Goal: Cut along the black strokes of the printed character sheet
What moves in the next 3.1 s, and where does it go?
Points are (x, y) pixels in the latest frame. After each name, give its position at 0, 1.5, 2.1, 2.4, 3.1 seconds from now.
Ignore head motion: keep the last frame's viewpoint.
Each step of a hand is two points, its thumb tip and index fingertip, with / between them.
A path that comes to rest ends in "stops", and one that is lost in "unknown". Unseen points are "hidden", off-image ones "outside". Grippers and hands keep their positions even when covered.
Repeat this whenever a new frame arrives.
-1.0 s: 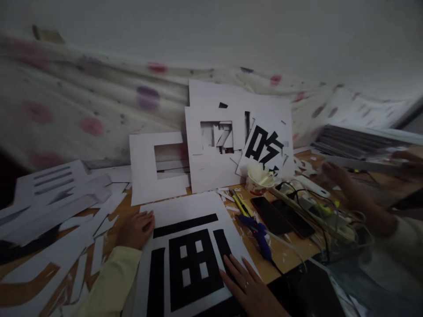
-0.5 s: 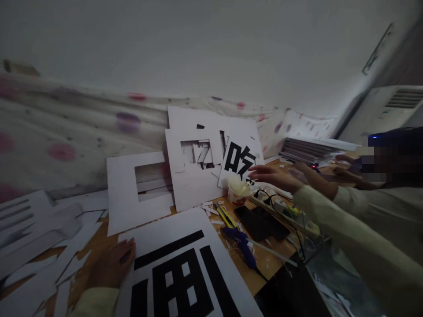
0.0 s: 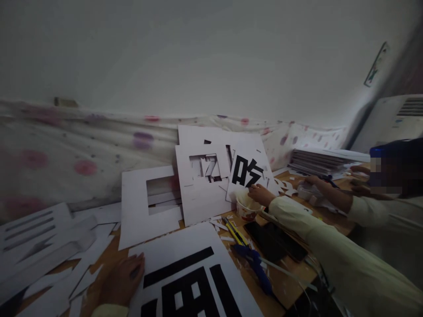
left hand: (143, 263)/(145, 260) outside outside outside outside
right hand: (254, 198)/(251, 199) outside unknown

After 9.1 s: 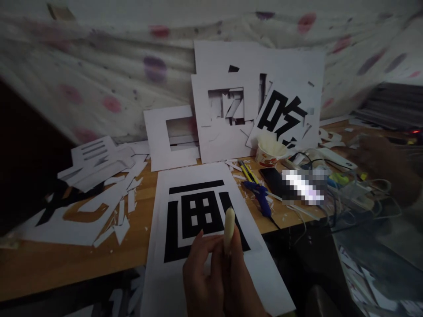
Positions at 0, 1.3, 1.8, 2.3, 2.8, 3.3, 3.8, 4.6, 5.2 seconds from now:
cream multicolor ballpoint pen: (229, 231) (225, 234) (227, 228) (224, 238) (224, 246) (225, 246) (245, 229) (277, 243) (261, 238)
left hand: (219, 243)/(226, 244) (211, 249)/(221, 252) (182, 240)/(190, 240) unknown

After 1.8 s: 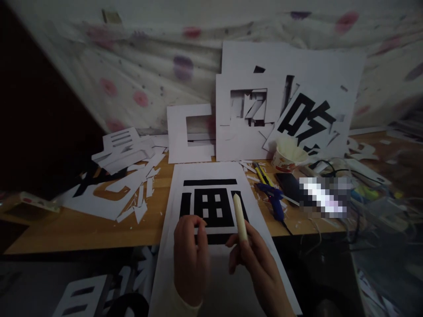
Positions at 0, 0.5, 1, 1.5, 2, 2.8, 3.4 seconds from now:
cream multicolor ballpoint pen: (241, 222) (238, 229) (238, 236) (239, 236) (260, 224) (290, 245) (272, 239)
right hand: (244, 239)/(236, 221) (244, 237)/(230, 220) (244, 256)/(230, 227) (242, 255)/(234, 228) (263, 234)/(250, 214) (271, 244)/(276, 260) (264, 244)/(259, 234)

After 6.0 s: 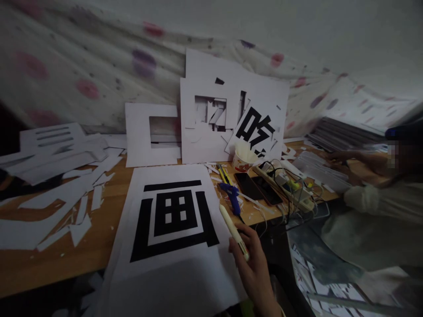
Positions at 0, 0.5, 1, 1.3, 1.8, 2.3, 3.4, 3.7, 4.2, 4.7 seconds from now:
cream multicolor ballpoint pen: (234, 232) (245, 240) (211, 219) (196, 218) (196, 217) (171, 164) (157, 173) stops
right hand: (232, 241)/(235, 227) (240, 241)/(241, 235) (202, 224)/(198, 211) (189, 229)/(186, 209) (190, 228)/(186, 209) (169, 158)/(161, 157) (143, 174)/(150, 179) stops

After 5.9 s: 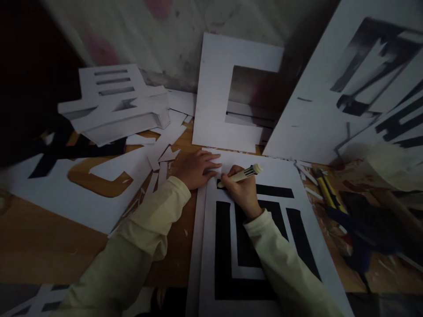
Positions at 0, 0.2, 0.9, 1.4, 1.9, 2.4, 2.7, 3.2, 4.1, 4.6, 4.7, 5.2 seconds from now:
cream multicolor ballpoint pen: (240, 176) (240, 176) (241, 175) (243, 173) (242, 174) (240, 175) (239, 177) (251, 171) (243, 171) stops
left hand: (216, 173)/(221, 167) (216, 173)/(221, 167) (217, 173)/(221, 167) (216, 172)/(221, 167) (216, 172)/(221, 167) (216, 172)/(221, 167) (216, 172)/(221, 167) (220, 166)/(221, 159) stops
right hand: (222, 175)/(229, 182) (222, 176)/(229, 183) (222, 173)/(229, 181) (223, 169)/(231, 179) (224, 169)/(232, 179) (222, 175)/(230, 182) (221, 177)/(229, 184) (231, 164)/(239, 173) (225, 168)/(236, 175) stops

